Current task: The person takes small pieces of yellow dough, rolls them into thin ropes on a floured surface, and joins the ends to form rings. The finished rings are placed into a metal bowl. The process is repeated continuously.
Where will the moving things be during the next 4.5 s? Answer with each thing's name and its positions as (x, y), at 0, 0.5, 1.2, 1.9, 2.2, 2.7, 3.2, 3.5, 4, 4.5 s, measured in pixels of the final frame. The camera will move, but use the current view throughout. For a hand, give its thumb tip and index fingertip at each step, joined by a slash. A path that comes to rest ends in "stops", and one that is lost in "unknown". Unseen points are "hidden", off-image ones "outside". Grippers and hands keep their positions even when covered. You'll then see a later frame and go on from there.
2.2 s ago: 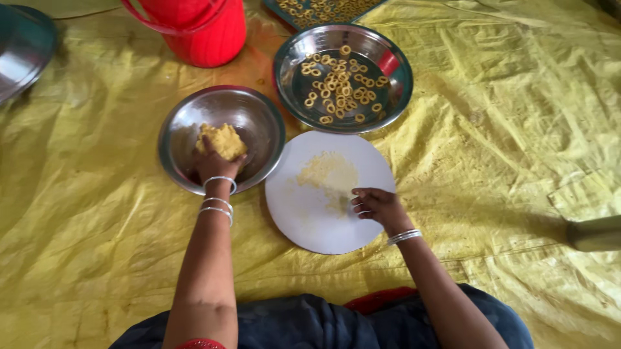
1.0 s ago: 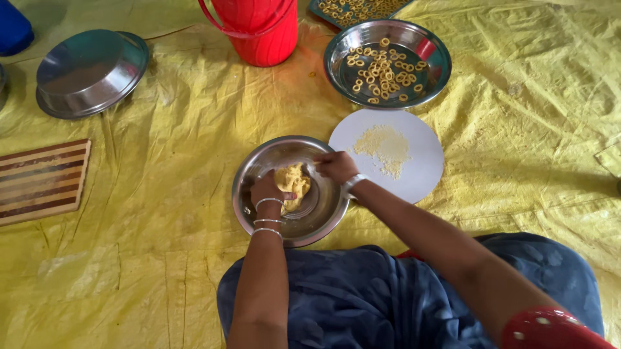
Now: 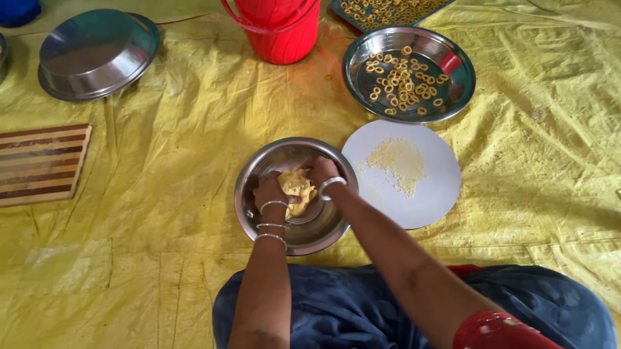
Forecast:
large lump of yellow dough: (296, 191) (298, 187) (297, 181) (279, 169) (268, 179) stops
small piece of yellow dough: hidden hidden hidden (413, 191) (419, 193) (409, 187) (410, 194) (411, 198) (421, 187) (433, 176)
left hand: (301, 202)/(278, 175) (292, 179)/(281, 167) (285, 180)/(290, 164) (287, 180)/(257, 155) (329, 178)/(319, 165) (364, 207)/(342, 195) (361, 213)/(342, 197) (363, 214)/(340, 189) (364, 226)/(334, 196) (368, 223)/(351, 194)
right hand: (305, 172)/(303, 168) (304, 203)/(304, 181) (299, 197)/(307, 191) (430, 188)/(410, 190) (422, 201)/(428, 194) (429, 195)/(426, 183) (388, 136)/(412, 110) (393, 234)/(403, 196) (384, 121)/(407, 98) (426, 180)/(432, 169)

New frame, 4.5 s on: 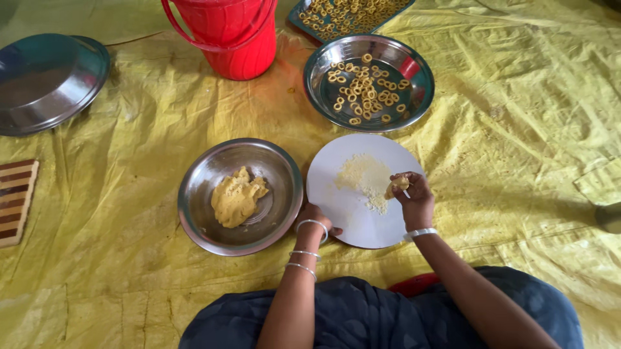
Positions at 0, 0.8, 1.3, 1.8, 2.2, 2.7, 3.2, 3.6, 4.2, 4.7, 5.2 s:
small piece of yellow dough: (397, 186) (388, 185) (390, 197) (387, 200) (386, 202) (384, 205) (381, 205) (379, 204) hidden hidden hidden
left hand: (340, 235)/(323, 207) (339, 236)/(310, 213) (340, 234)/(311, 210) (338, 236)/(311, 209) (336, 234)/(307, 206) (338, 235)/(313, 206) (335, 233)/(304, 207) (332, 228)/(302, 185) (333, 234)/(304, 187) (334, 216)/(333, 197) (325, 219)/(332, 194)
right hand: (391, 191)/(396, 179) (390, 186)/(388, 181) (406, 190)/(395, 183) (368, 193)/(361, 183) (347, 190)/(364, 170) (368, 257)/(368, 212) (346, 133)/(363, 104) (370, 233)/(373, 206) (357, 194)/(355, 170) (383, 219)/(389, 187) (376, 217)/(400, 176)

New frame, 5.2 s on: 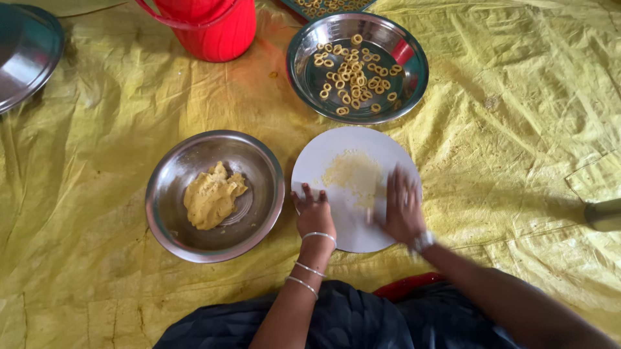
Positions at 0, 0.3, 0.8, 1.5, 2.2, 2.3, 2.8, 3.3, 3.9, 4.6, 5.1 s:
small piece of yellow dough: hidden hidden hidden hidden (367, 202) (363, 201) (372, 196) (381, 190) hidden hidden hidden
left hand: (312, 218)/(321, 191) (314, 215)/(323, 189) (314, 215)/(321, 188) (315, 213)/(325, 189) (331, 196)/(319, 201) (318, 195)/(310, 202) (325, 212)/(290, 179) (324, 212)/(291, 182) (324, 214)/(294, 183) (322, 211)/(290, 178) (323, 207)/(287, 174)
right hand: (368, 216)/(394, 173) (373, 212)/(383, 167) (356, 222)/(372, 177) (346, 125)/(368, 93) (354, 235)/(367, 193) (352, 237)/(366, 195) (350, 228)/(369, 185) (450, 149)/(486, 115) (347, 147)/(371, 111) (350, 194)/(354, 160) (340, 193)/(356, 159)

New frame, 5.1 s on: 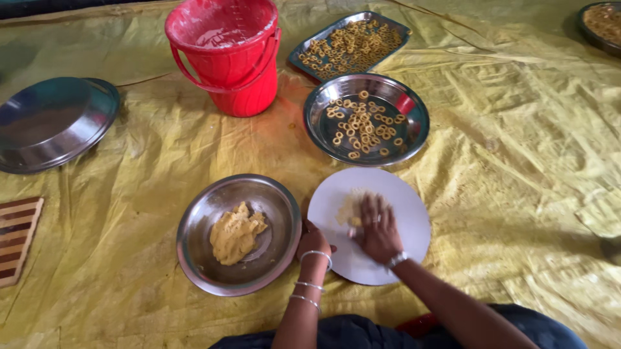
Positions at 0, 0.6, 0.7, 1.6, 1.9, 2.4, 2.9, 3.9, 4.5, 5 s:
small piece of yellow dough: hidden (368, 235) (374, 243) (366, 288) hidden hidden hidden (365, 230) (361, 203) (352, 205)
left hand: (334, 247)/(299, 214) (369, 249)/(370, 247) (377, 257)/(374, 269) (356, 231)/(334, 199) (412, 271)/(402, 226) (401, 268)/(391, 215) (392, 268)/(386, 226) (354, 239)/(355, 226) (342, 212)/(345, 190) (338, 267)/(322, 231)
right hand: (351, 232)/(365, 199) (366, 243)/(376, 230) (374, 243)/(383, 230) (397, 327)/(384, 259) (454, 242)/(435, 193) (446, 240)/(421, 191) (439, 230)/(413, 201) (384, 231)/(382, 224) (388, 226)/(385, 214) (379, 237)/(379, 221)

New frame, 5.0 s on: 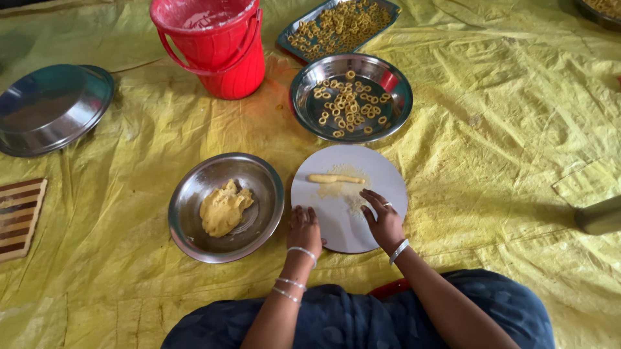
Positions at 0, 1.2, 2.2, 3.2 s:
small piece of yellow dough: (336, 178) (329, 169) (330, 161) (330, 161)
left hand: (325, 238)/(309, 205) (324, 240)/(297, 197) stops
right hand: (362, 208)/(361, 193) (338, 176)/(339, 161) (363, 173)/(354, 148) (341, 198)/(368, 172)

